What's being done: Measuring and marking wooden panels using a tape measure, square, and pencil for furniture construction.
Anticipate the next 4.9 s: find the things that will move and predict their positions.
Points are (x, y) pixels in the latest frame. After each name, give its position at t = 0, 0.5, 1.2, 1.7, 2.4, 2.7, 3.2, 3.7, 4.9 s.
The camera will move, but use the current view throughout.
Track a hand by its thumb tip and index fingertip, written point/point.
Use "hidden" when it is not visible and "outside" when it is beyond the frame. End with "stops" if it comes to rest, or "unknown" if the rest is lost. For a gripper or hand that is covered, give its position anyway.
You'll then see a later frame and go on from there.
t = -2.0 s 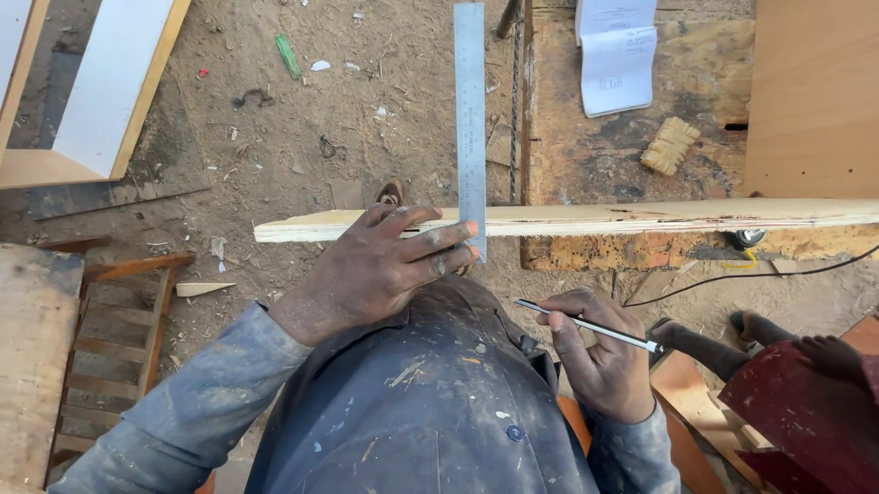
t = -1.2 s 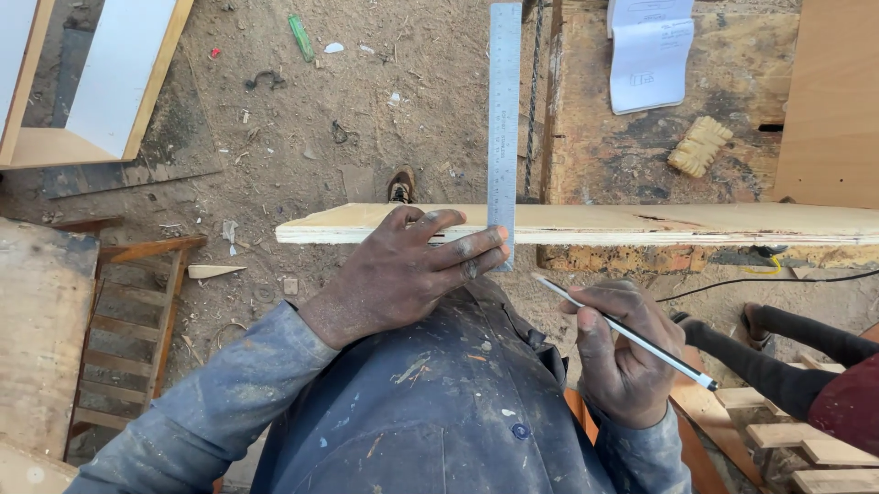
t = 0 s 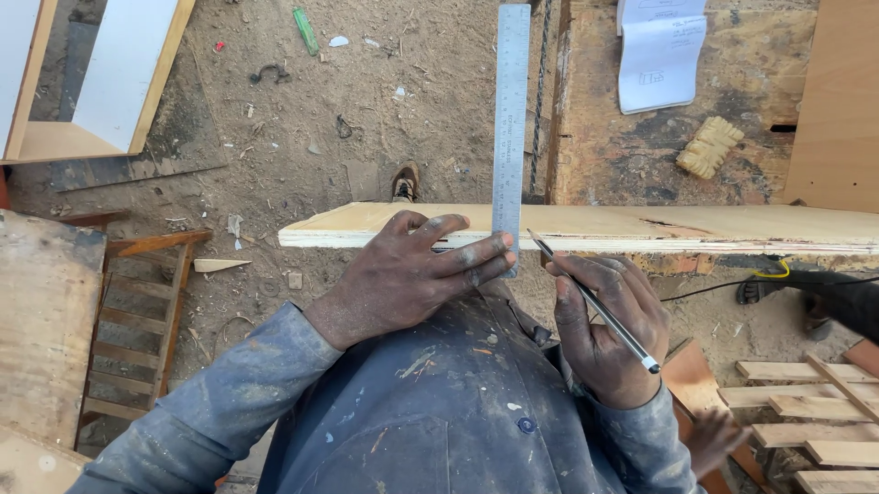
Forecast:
metal try square: (510, 144) (511, 143) (513, 144) (515, 143) (523, 180) (513, 217) (516, 223) (499, 177) (499, 163)
black and white pencil: (595, 302) (585, 303) (593, 343) (611, 326) (650, 391) (658, 405) (693, 353) (712, 228) (600, 169)
left hand: (472, 275)/(511, 260) (471, 268)/(514, 257) (468, 271)/(516, 255) (469, 269)/(518, 254) (477, 281)/(516, 253) (475, 265)/(507, 225) (472, 242)/(511, 226) (462, 216)/(508, 208) (471, 206)/(516, 199)
right hand: (564, 279)/(558, 261) (558, 281)/(550, 265) (550, 318)/(546, 320) (564, 326)/(550, 331) (622, 383)/(599, 366) (632, 394)/(610, 376) (646, 332)/(619, 324) (650, 215)/(630, 222) (555, 165)/(560, 216)

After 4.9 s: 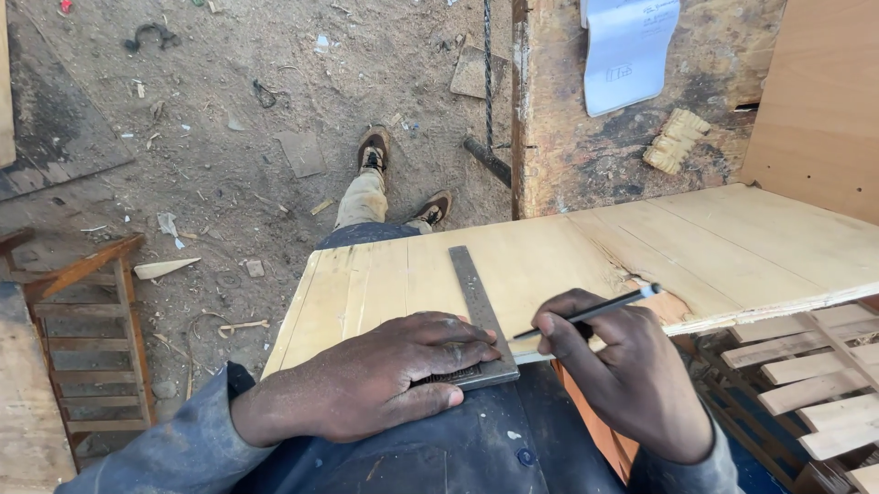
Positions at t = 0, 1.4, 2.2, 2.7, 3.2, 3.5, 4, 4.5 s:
metal try square: (482, 316) (483, 301) (480, 287) (480, 277) (479, 276) (479, 278) stops
black and white pencil: (588, 313) (600, 289) (528, 229) (512, 203) (494, 192) (506, 214) (492, 190) (491, 190)
left hand: (464, 396)/(504, 351) (466, 385)/(505, 340) (469, 370)/(509, 331) (466, 364)/(502, 314) (468, 364)/(500, 315) (465, 365)/(496, 317) (467, 373)/(498, 323) (465, 375)/(497, 326)
right hand: (542, 317)/(550, 357) (558, 294)/(562, 334) (504, 243)/(514, 280) (493, 219)/(500, 246) (478, 208)/(488, 231) (488, 228)/(497, 250) (476, 205)/(484, 228) (474, 202)/(482, 230)

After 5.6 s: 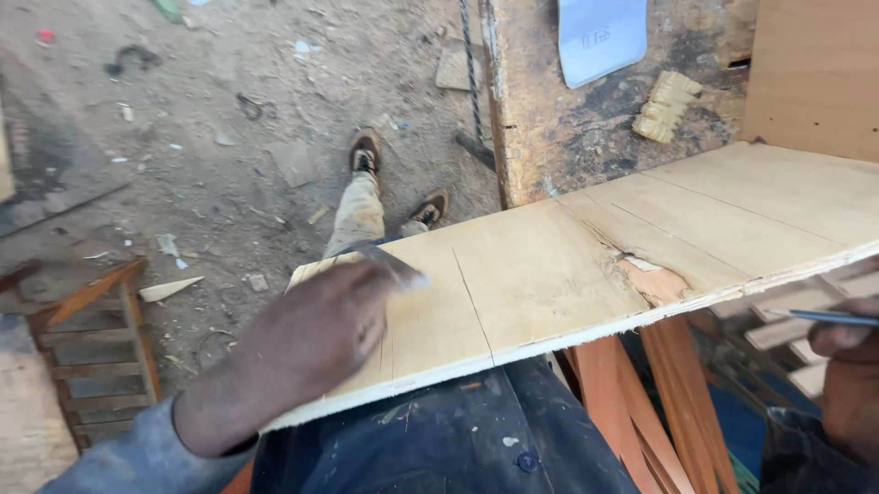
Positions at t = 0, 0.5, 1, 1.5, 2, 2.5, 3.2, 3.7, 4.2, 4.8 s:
metal try square: (394, 265) (361, 139) (465, 266) (469, 272) (468, 272) (465, 270) (467, 270) (470, 250) (513, 221) (382, 139)
black and white pencil: (831, 317) (781, 293) (685, 165) (492, 101) (483, 141) (476, 161) (475, 167) outside outside outside
wooden shelf assembly (long panel with dividers): (694, 231) (694, 231) (694, 231) (694, 231) (694, 231) (694, 231) (694, 231) (694, 231) (694, 231) (682, 155)
left hand: (379, 316)/(414, 273) (240, 94)/(261, 88) (427, 217)/(420, 234) (426, 216)/(431, 228) (434, 215)/(438, 219) (434, 213)/(437, 215) (434, 214)/(438, 215) (437, 187)/(441, 194) (487, 148)/(435, 161) (394, 163)/(400, 139)
right hand: (842, 295)/(856, 334) (819, 304)/(805, 290) (747, 132)/(711, 148) (459, 119)/(481, 151) (464, 155)/(462, 167) (463, 166)/(456, 178) (449, 181)/(450, 214) outside/(579, 27) outside outside

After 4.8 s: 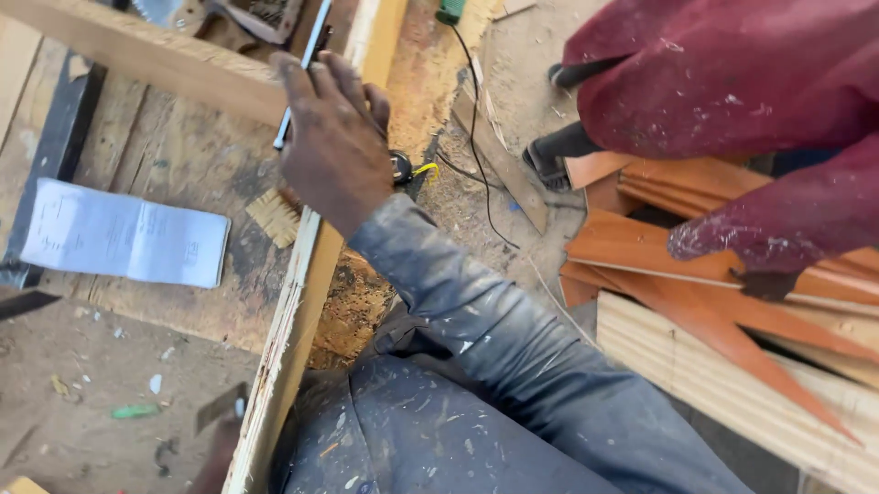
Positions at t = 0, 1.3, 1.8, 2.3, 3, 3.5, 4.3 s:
metal try square: (220, 408) hidden hidden hidden (342, 354) (364, 318) (371, 327)
black and white pencil: (302, 71) (425, 127) (446, 155) (456, 192) (525, 165) (524, 166) (568, 242)
wooden shelf assembly (long panel with dividers): (313, 240) (395, 196) (401, 226) (397, 224) (439, 227) stops
right hand: (310, 141)/(283, 61) (413, 157)/(396, 110) (434, 161)/(433, 119) (462, 169)/(457, 145) (493, 182)/(505, 165) (494, 182)/(505, 163) (550, 259)/(537, 209)

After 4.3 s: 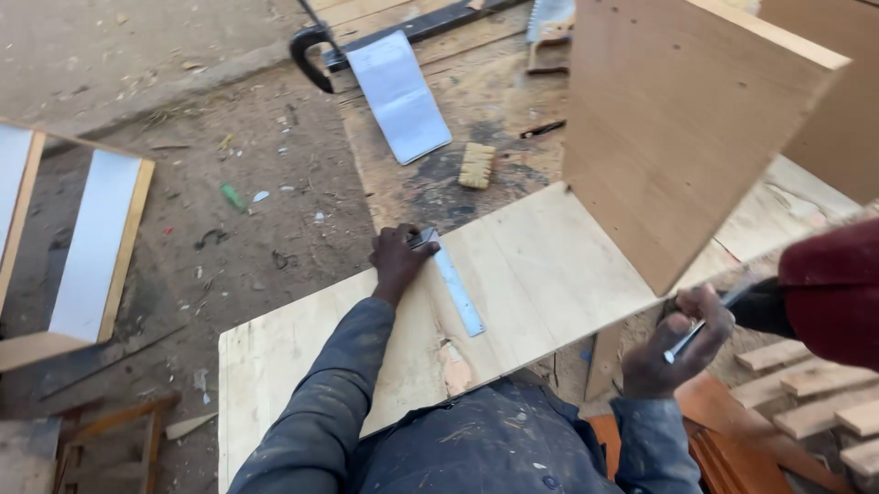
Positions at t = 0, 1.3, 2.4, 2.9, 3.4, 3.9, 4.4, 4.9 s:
metal try square: (452, 281) (454, 280) (459, 279) (458, 280) (412, 254) (382, 191) (432, 163) (432, 163)
black and white pencil: (703, 324) (479, 262) (449, 236) (541, 299) (612, 325) (618, 324) (648, 320) (663, 305)
left hand: (436, 246)/(418, 234) (434, 250)/(415, 235) (436, 249)/(416, 234) (435, 249)/(419, 235) (367, 238)/(362, 235) (367, 231)/(368, 223) (422, 242)/(411, 222) (433, 251)/(425, 238)
right hand: (681, 317)/(698, 286) (469, 261)/(467, 254) (443, 233)/(439, 241) (542, 286)/(529, 301) (613, 337)/(601, 320) (620, 337)/(604, 315) (649, 319)/(641, 306) (653, 296)/(653, 295)

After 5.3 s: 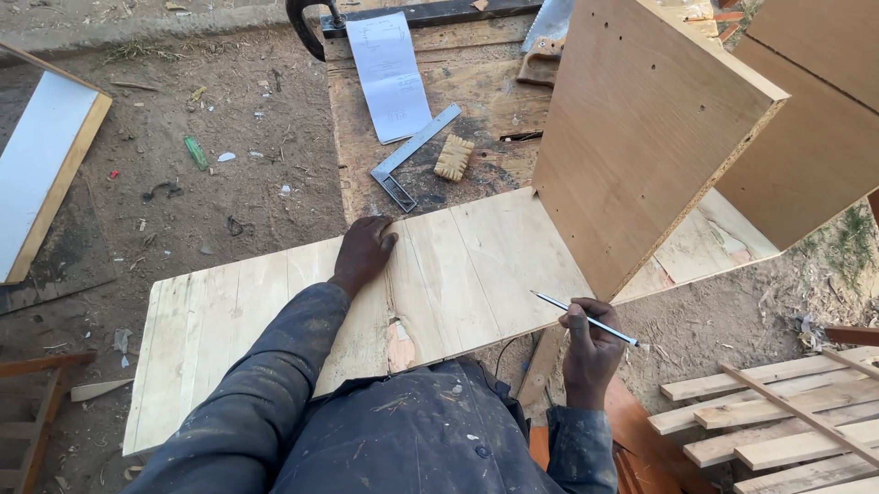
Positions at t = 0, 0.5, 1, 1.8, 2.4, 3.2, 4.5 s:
black and white pencil: (588, 320) (509, 263) (468, 228) (475, 237) (495, 278) (532, 344) (655, 399)
right hand: (576, 304)/(576, 303) (505, 258)/(497, 251) (463, 226)/(462, 218) (476, 239)/(467, 229) (493, 278)/(482, 267) (530, 341)/(513, 333) (769, 461)/(675, 367)

